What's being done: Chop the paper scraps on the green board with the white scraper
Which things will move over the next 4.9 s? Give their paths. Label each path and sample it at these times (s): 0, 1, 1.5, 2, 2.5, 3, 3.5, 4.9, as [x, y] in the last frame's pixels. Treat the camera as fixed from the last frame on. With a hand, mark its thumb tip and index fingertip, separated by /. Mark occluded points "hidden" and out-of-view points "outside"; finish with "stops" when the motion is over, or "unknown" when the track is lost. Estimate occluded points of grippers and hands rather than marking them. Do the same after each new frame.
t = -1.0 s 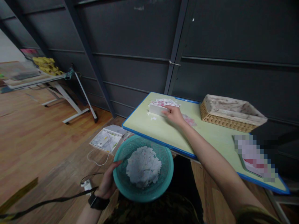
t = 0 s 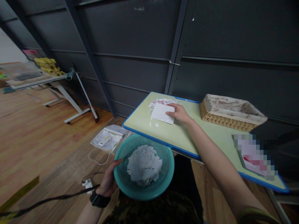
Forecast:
white plastic scraper: [163, 113] [160, 119] [159, 115] [156, 127] [155, 125] [175, 99] [188, 107] [188, 104]
teal colander of paper scraps: [144, 167] [142, 164] [143, 163] [142, 162] [142, 162] [144, 166] [147, 171] [158, 175]
small bunch of white paper scraps: [154, 124] [152, 127] [152, 137] [150, 136] hidden hidden hidden hidden
left hand: [124, 160]/[126, 161] [124, 159]/[125, 159] [123, 159]/[126, 159] [122, 159]/[126, 159] [123, 158]/[125, 159] [126, 162]/[129, 159] [131, 165]/[134, 161] [141, 168]/[145, 164]
right hand: [166, 113]/[165, 107] [164, 120]/[166, 116] [163, 116]/[165, 113] [161, 128]/[162, 123] [160, 125]/[161, 121] [179, 100]/[181, 100] [192, 107]/[193, 104] [192, 103]/[192, 101]

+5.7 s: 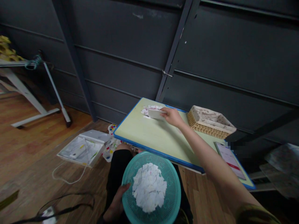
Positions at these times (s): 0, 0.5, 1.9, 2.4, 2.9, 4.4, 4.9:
white plastic scraper: [156, 114] [160, 114] [161, 132] [153, 118] [164, 129] [165, 130] [161, 144]
teal colander of paper scraps: [151, 189] [151, 188] [151, 189] [151, 189] [149, 186] [148, 178] [148, 179]
small bunch of white paper scraps: hidden hidden hidden [159, 133] [159, 134] [151, 139] hidden
left hand: [132, 184]/[135, 175] [133, 183]/[137, 175] [131, 183]/[136, 181] [132, 182]/[138, 180] [129, 179]/[133, 176] [126, 169]/[132, 165] [125, 170]/[130, 166]
right hand: [162, 114]/[158, 112] [165, 114]/[162, 112] [168, 135]/[163, 135] [160, 120]/[158, 122] [169, 130]/[167, 131] [170, 129]/[168, 125] [167, 143]/[161, 137]

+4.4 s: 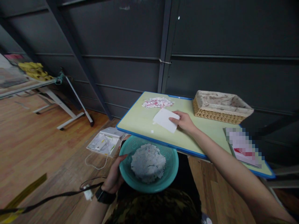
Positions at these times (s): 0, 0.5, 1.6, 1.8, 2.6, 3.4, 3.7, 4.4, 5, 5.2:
white plastic scraper: [166, 120] [160, 134] [179, 99] [175, 92] [157, 104] [162, 107] [168, 106] [170, 107] stops
teal colander of paper scraps: [149, 164] [148, 164] [147, 171] [150, 172] [151, 176] stops
left hand: [129, 156]/[135, 153] [128, 156]/[133, 153] [130, 165]/[134, 163] [132, 167]/[136, 165] stops
right hand: [169, 119]/[169, 115] [164, 132]/[161, 127] [184, 99]/[187, 102] [179, 93]/[181, 96] [161, 105]/[161, 105] [166, 103]/[167, 103] [170, 102]/[171, 103] [172, 102]/[174, 105] stops

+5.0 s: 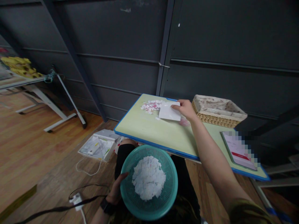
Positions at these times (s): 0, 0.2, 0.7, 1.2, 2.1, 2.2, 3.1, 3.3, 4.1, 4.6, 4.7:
white plastic scraper: [170, 111] [168, 111] [167, 113] [168, 113] [167, 112] [168, 113] [165, 113] [164, 113] [163, 113] stops
left hand: [130, 173]/[134, 172] [130, 174]/[134, 172] [130, 174]/[133, 171] [130, 174]/[134, 171] [130, 174]/[133, 172] [130, 174]/[134, 173] [131, 173]/[133, 172] [131, 174]/[133, 174] [130, 174]/[133, 172] [131, 174]/[130, 177] [130, 174]/[129, 177]
right hand: [171, 106]/[174, 108] [171, 107]/[174, 109] [170, 108]/[173, 109] [170, 108]/[173, 110] [169, 108]/[173, 110] [169, 108]/[173, 109] [167, 109]/[172, 111] [167, 109]/[171, 111] [166, 109]/[169, 111] stops

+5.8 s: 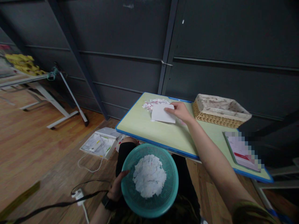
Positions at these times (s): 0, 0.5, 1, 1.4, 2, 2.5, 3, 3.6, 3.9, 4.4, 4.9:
white plastic scraper: [163, 113] [161, 115] [161, 116] [161, 116] [160, 117] [169, 119] [139, 131] [186, 121] [170, 112] [174, 112] [174, 112]
small bunch of white paper scraps: [153, 121] [150, 123] [150, 125] [149, 125] [152, 122] [155, 119] stops
right hand: [165, 109]/[169, 112] [163, 111]/[167, 113] [162, 112]/[166, 114] [162, 113]/[166, 114] [161, 113]/[164, 114] [168, 114]/[172, 116] [145, 141]/[139, 134] [191, 126]/[189, 121] [175, 110]/[174, 109] stops

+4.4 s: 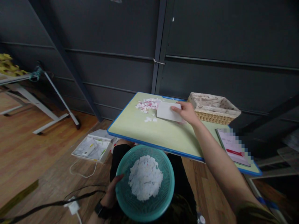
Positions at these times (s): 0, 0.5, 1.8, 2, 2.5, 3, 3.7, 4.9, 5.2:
white plastic scraper: [169, 111] [168, 112] [166, 116] [165, 117] [167, 117] [168, 117] [170, 114] [166, 115] [165, 117]
right hand: [172, 107]/[172, 108] [170, 108]/[169, 108] [167, 111]/[169, 113] [166, 112]/[168, 114] [168, 112]/[169, 114] [169, 112]/[171, 114] [172, 108]/[173, 110] [168, 109]/[169, 112] [166, 111]/[167, 113]

